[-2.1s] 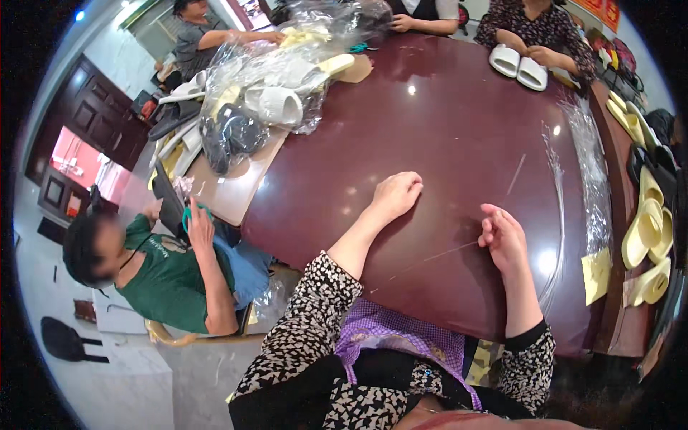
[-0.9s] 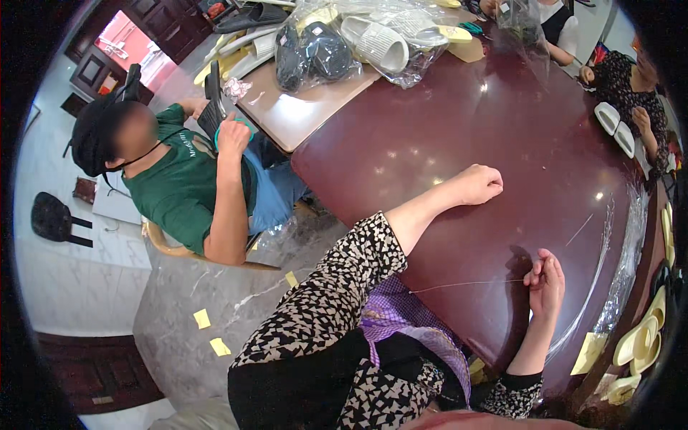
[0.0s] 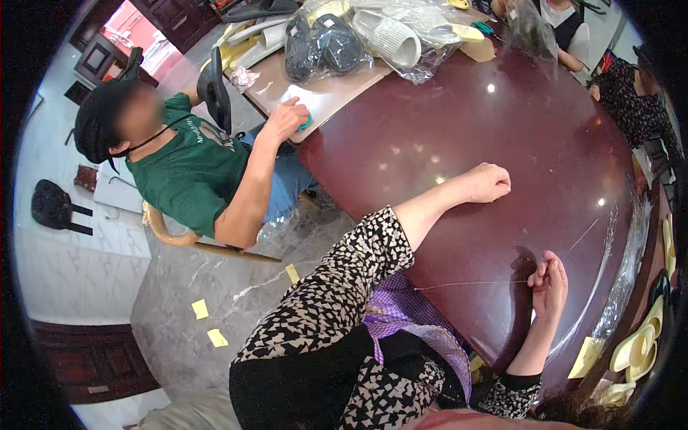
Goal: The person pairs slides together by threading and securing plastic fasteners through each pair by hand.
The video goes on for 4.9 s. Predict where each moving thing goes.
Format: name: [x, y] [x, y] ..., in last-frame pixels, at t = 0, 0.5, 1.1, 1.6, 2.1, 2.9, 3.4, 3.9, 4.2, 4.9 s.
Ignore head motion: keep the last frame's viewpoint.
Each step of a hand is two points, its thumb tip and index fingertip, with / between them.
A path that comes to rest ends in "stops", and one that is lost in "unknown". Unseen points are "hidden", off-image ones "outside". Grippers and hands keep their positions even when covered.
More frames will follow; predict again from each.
thin clear plastic fastener: [527, 282] [526, 282] [526, 283] [525, 279] [527, 277] [523, 276] [524, 276] [541, 265] [550, 258] [571, 244]
left hand: [507, 189]/[505, 189] [506, 179]/[506, 180] [499, 160]/[499, 158] [479, 150]/[481, 140] [478, 264]/[530, 190] unknown
right hand: [556, 260]/[547, 253] [556, 261]/[548, 253] [556, 261]/[548, 254] [555, 256]/[545, 250] [556, 254]/[548, 247] [551, 254]/[542, 250] [551, 254]/[543, 250] [544, 251]/[536, 247] [538, 257]/[530, 253] [554, 251]/[547, 244]

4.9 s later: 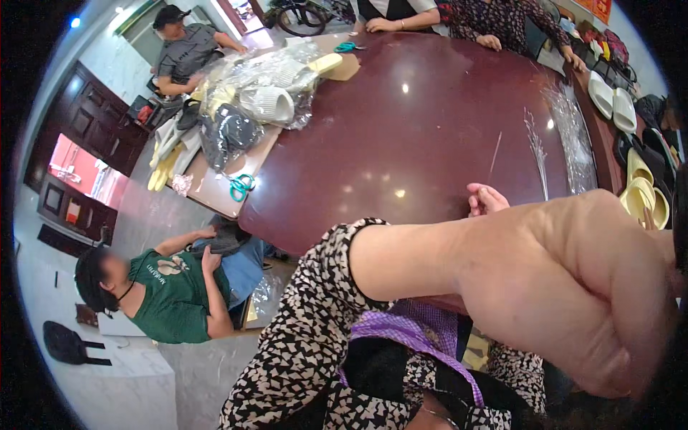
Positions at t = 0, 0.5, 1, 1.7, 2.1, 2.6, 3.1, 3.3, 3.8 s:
thin clear plastic fastener: [491, 172] [492, 166] [468, 221] [467, 215] [468, 223] [460, 214] [457, 215] [457, 210] hidden

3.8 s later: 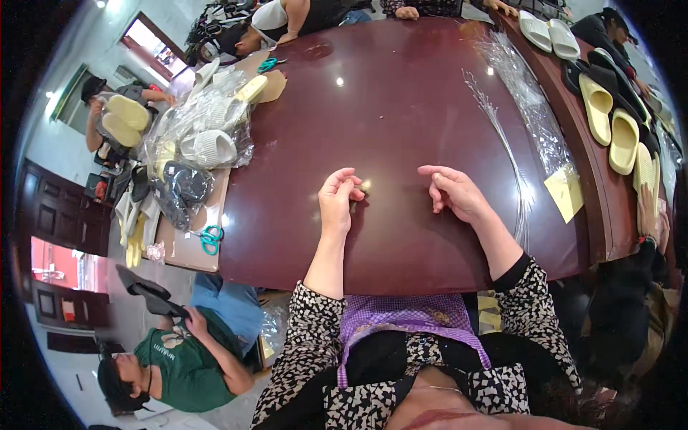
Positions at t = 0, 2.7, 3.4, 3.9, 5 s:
thin clear plastic fastener: hidden [425, 180] [432, 178] hidden [455, 161]
right hand: [435, 175]/[422, 173] [430, 183]/[429, 184] [435, 180]/[434, 180] [455, 157]/[453, 156] [455, 157]/[453, 156]

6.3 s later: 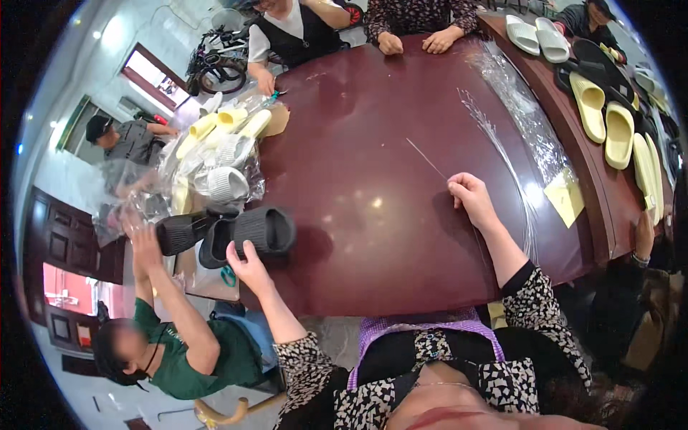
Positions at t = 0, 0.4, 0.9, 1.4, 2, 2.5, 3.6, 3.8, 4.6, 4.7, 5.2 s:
thin clear plastic fastener: [449, 183] [457, 168] [457, 175] [459, 175] [459, 179] [460, 179] [461, 177] [461, 176] [459, 176] [457, 176] [464, 168]
nested pair of black slides: [247, 235] [385, 230] [355, 247] [179, 290] stops
black ribbed slide: [181, 232] [181, 232] [181, 232] [181, 232] [181, 232] [181, 232] [181, 232] [181, 232] [204, 213] [205, 202] [347, 172]
black ribbed slide: [222, 211] [222, 211] [222, 211] [222, 211] [222, 211] [222, 211] [222, 211] [222, 211] [243, 219] [267, 231] [403, 266]
left hand: [244, 242]/[232, 241] [345, 236]/[344, 230] [353, 243]/[350, 238] [319, 274]/[312, 264] [346, 300]/[339, 296] [334, 300]/[327, 285] [291, 302]/[291, 300] [281, 272]/[263, 268] [193, 232]/[185, 230] [186, 232]/[183, 226] [284, 205]/[294, 194]
right hand: [453, 184]/[452, 185] [459, 172]/[456, 172] [459, 176]/[456, 177] [462, 176]/[460, 176] [462, 176]/[460, 177] [461, 176]/[460, 178] [463, 174]/[462, 176] [463, 174]/[462, 177] [461, 175]/[460, 177] [459, 175]/[457, 178] [466, 170]/[463, 171]

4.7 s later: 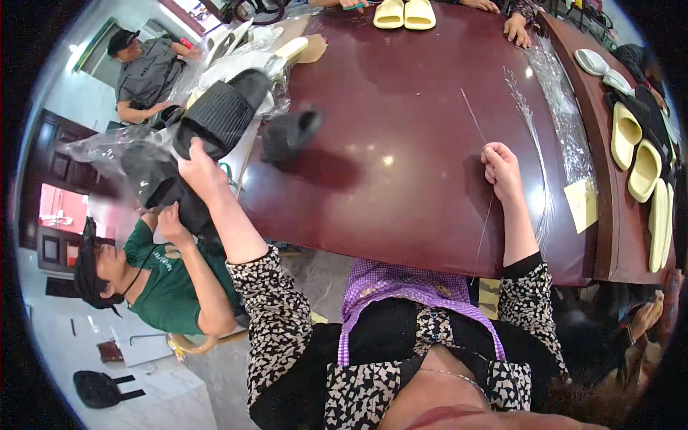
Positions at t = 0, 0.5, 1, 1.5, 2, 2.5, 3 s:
thin clear plastic fastener: [486, 147] [495, 142] [489, 141] [471, 172] [482, 158] [463, 170] [478, 175]
black ribbed slide: [222, 113] [385, 112] [410, 143] [399, 174] [419, 138] [402, 159] [431, 169]
black ribbed slide: [291, 135] [424, 209] [424, 209] [424, 209] [424, 209] [424, 225] [419, 185]
left hand: [196, 138]/[194, 133] [307, 127]/[319, 119] [348, 131]/[355, 121] [321, 161]/[326, 154] [331, 216]/[329, 205] [356, 205]/[363, 195] [349, 169]/[351, 157]
right hand: [488, 147]/[486, 149] [497, 144]/[494, 144] [496, 140]/[485, 141] [463, 171]/[462, 177] [473, 160]/[473, 162] [456, 178]/[461, 172] [470, 178]/[471, 166]

